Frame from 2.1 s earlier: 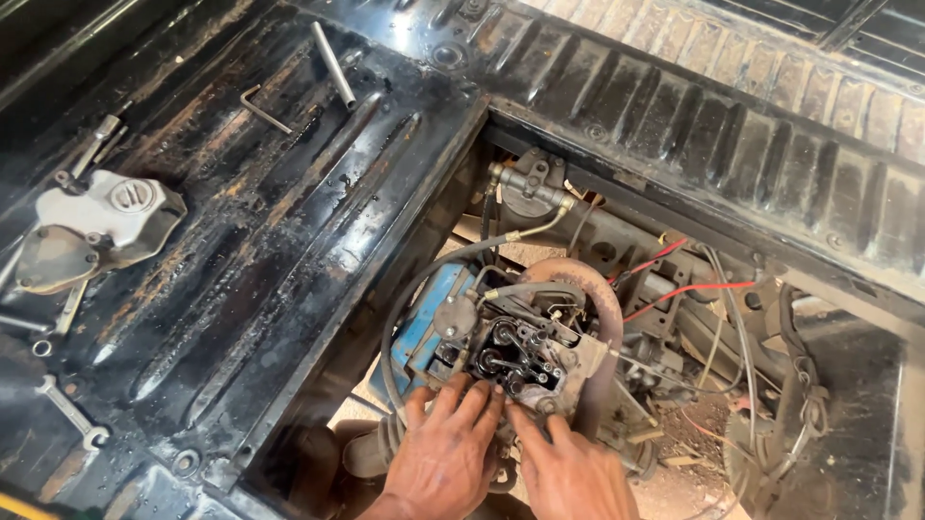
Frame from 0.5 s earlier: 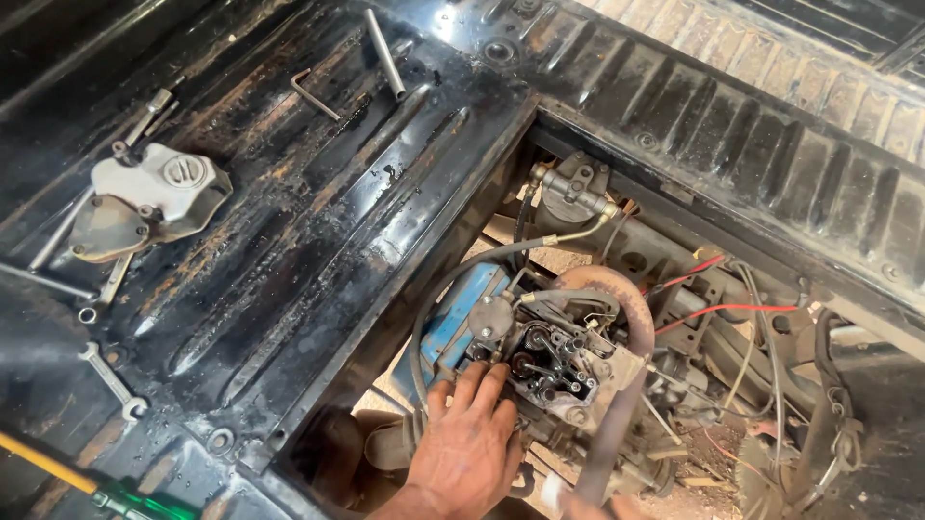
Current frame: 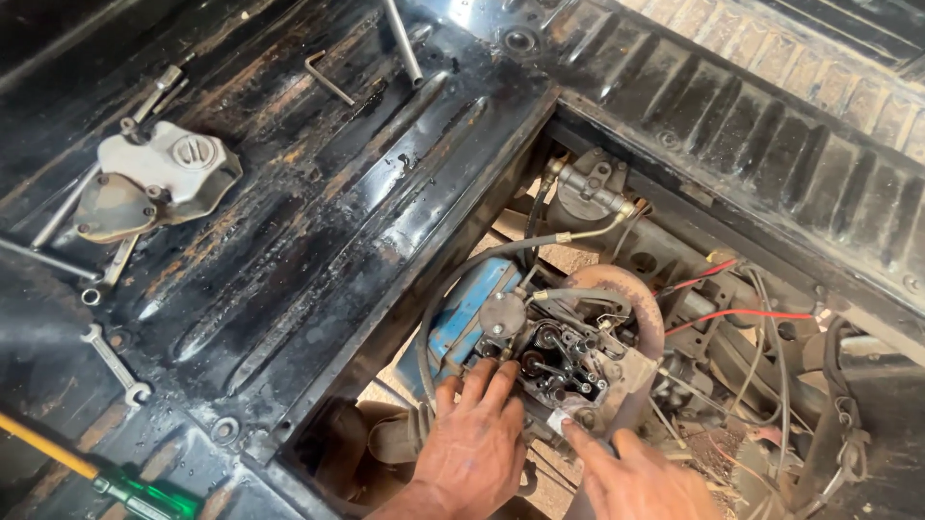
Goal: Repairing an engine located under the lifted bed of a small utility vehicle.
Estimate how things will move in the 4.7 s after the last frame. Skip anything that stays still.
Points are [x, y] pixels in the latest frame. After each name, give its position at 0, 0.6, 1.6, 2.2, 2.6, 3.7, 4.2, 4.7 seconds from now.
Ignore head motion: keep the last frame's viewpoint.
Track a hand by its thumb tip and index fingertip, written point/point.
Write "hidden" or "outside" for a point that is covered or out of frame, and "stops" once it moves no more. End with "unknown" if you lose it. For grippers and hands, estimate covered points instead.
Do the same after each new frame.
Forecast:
flat metal scraper blade: [572, 430] [567, 421] [573, 418] [581, 437] [570, 455] [547, 407] [524, 393] hidden
left hand: [522, 444]/[511, 409] [519, 452]/[536, 395] [524, 463]/[545, 404] [527, 470]/[551, 422] [536, 500]/[536, 474] [537, 463]/[524, 438] [524, 458]/[510, 436] [513, 466]/[523, 390]
right hand: [588, 477]/[566, 418] [585, 467]/[563, 411] [588, 464]/[563, 408] [594, 480]/[565, 428] [592, 504]/[575, 461] [570, 454]/[556, 400] [557, 447]/[542, 393] [552, 454]/[537, 399]

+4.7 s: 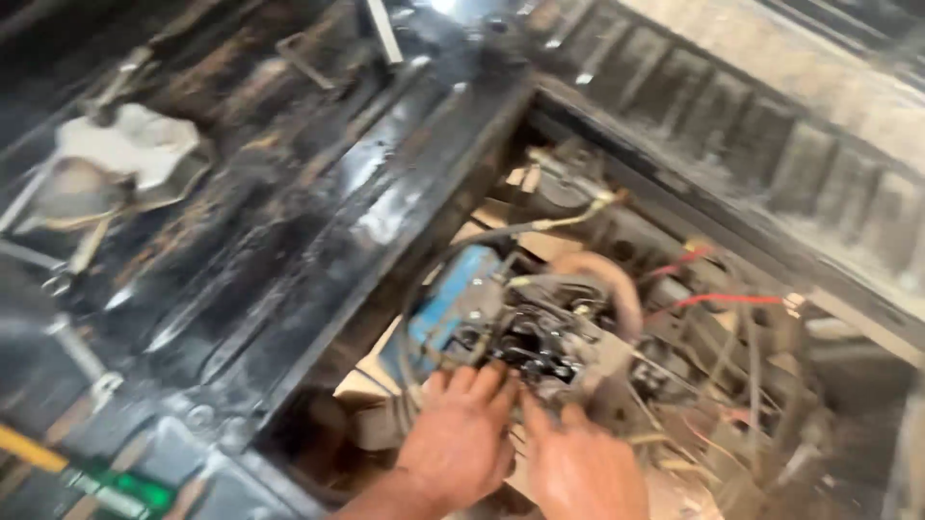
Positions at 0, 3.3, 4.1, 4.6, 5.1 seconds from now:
left hand: [507, 456]/[517, 382] [511, 376]/[513, 365] [421, 495]/[416, 486] [488, 380]/[502, 350] [489, 364]/[489, 360]

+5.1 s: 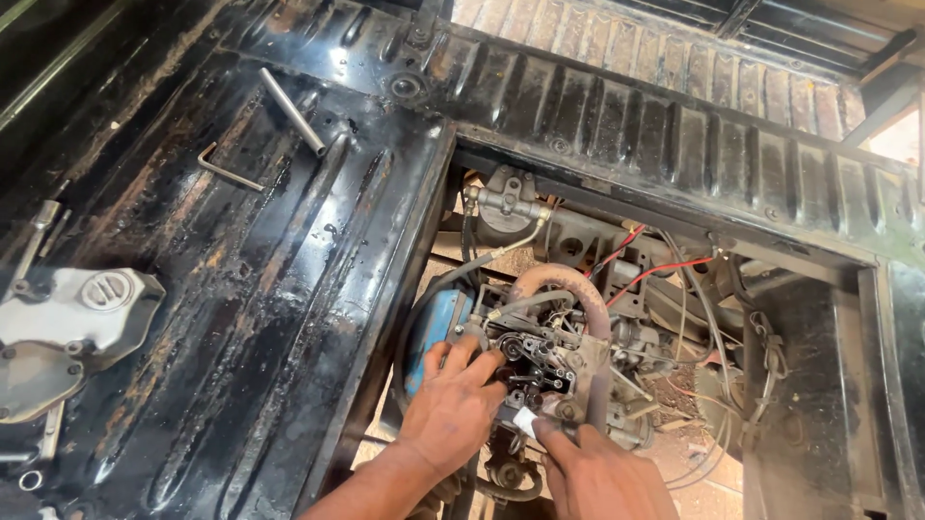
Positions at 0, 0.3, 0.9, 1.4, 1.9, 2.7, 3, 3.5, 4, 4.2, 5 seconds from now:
flat metal scraper blade: [529, 422] [542, 459] [531, 435] [520, 411] [516, 407] [528, 405] [533, 404] [535, 416] stops
left hand: [493, 404]/[491, 400] [494, 415]/[492, 406] [489, 479]/[495, 447] [490, 422]/[497, 398] [490, 418]/[496, 399] [498, 415]/[497, 397] [496, 414]/[495, 393] [487, 424]/[498, 391] [491, 420]/[494, 389] [492, 418]/[491, 389] [499, 407]/[490, 393]
right hand: [553, 473]/[540, 420] [564, 499]/[554, 449] [555, 484]/[539, 431] [542, 444]/[525, 406] [537, 445]/[519, 402] [527, 432]/[513, 395] [525, 431]/[509, 389] [524, 445]/[510, 396] [530, 448]/[510, 397] [534, 448]/[510, 398] [553, 461]/[534, 415]

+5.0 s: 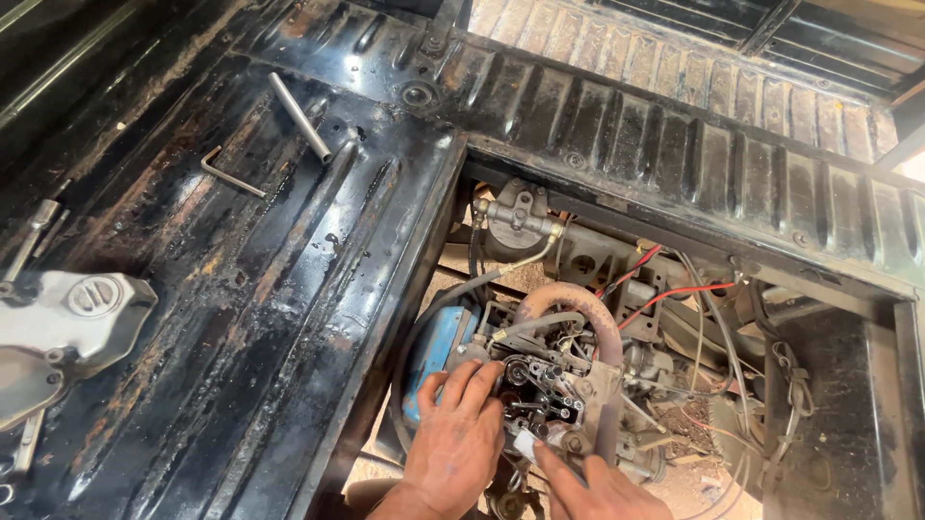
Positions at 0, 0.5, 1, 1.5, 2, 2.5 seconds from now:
flat metal scraper blade: [535, 448] [511, 448] [517, 436] hidden hidden hidden
left hand: [502, 435]/[493, 420] [499, 518]/[503, 508] [491, 490]/[485, 428] [498, 487]/[487, 421] [498, 484]/[488, 419] [486, 480]/[488, 418]
right hand: [558, 494]/[539, 444] [531, 491]/[521, 442] [540, 483]/[525, 431] [537, 483]/[524, 429] [522, 468]/[511, 415] [497, 467]/[501, 410]

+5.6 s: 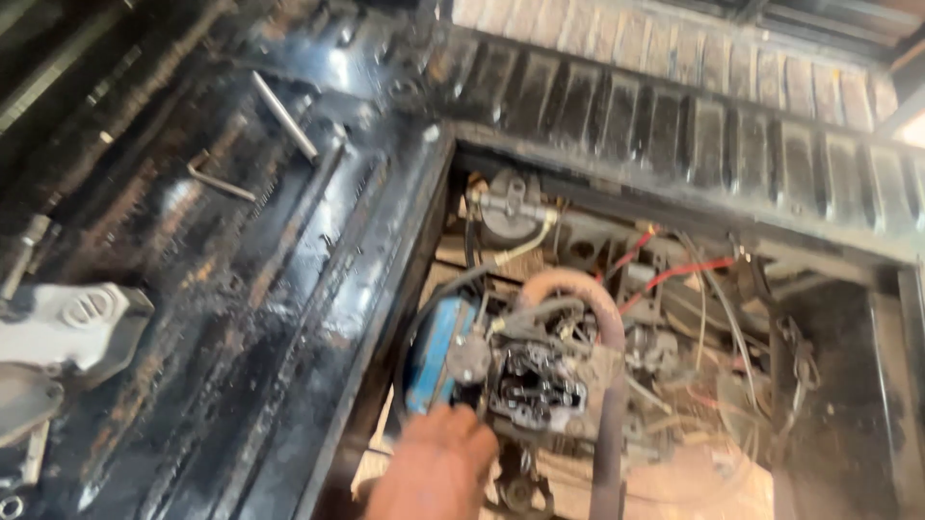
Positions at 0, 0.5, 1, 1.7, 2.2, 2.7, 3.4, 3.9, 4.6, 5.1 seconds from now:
flat metal scraper blade: hidden hidden hidden [501, 372] [501, 373] [506, 372] [570, 482] [527, 407] hidden hidden
left hand: [477, 466]/[476, 458] [463, 462]/[468, 442] [468, 443]/[462, 425] [478, 400]/[472, 377] [475, 396]/[478, 381] [474, 398]/[480, 390] [483, 502]/[480, 490] [478, 436]/[483, 413] [477, 386]/[469, 379] [479, 379]/[474, 372]

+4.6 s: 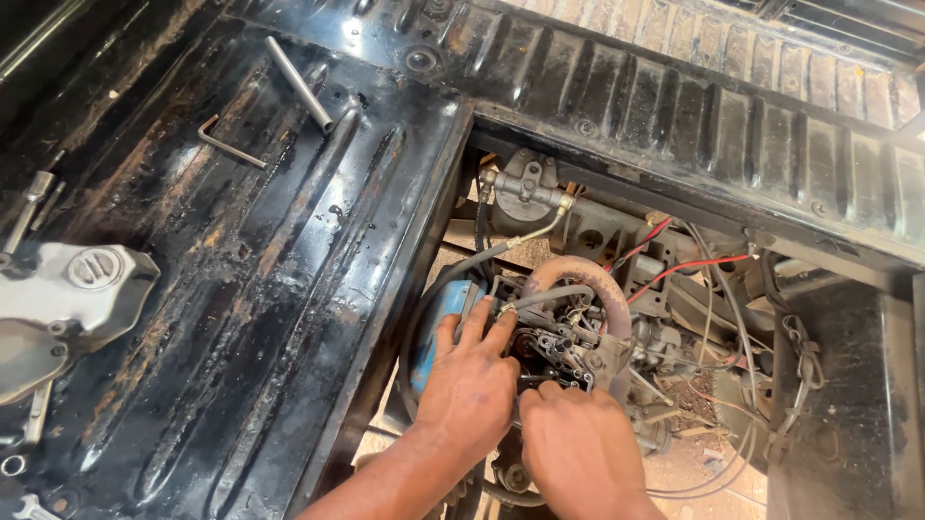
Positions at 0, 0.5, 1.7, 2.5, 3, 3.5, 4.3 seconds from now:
flat metal scraper blade: hidden hidden [591, 495] [547, 420] stops
left hand: [507, 392]/[500, 384] [510, 385]/[504, 378] [416, 519]/[421, 510] [506, 472]/[516, 406] [508, 469]/[519, 402] [505, 458]/[504, 397] [514, 472]/[512, 402]
right hand: [535, 424]/[537, 421] [534, 418]/[537, 417] [606, 497]/[600, 470] [582, 455]/[555, 415] [577, 449]/[549, 413] [545, 437]/[518, 400] [572, 454]/[547, 412]

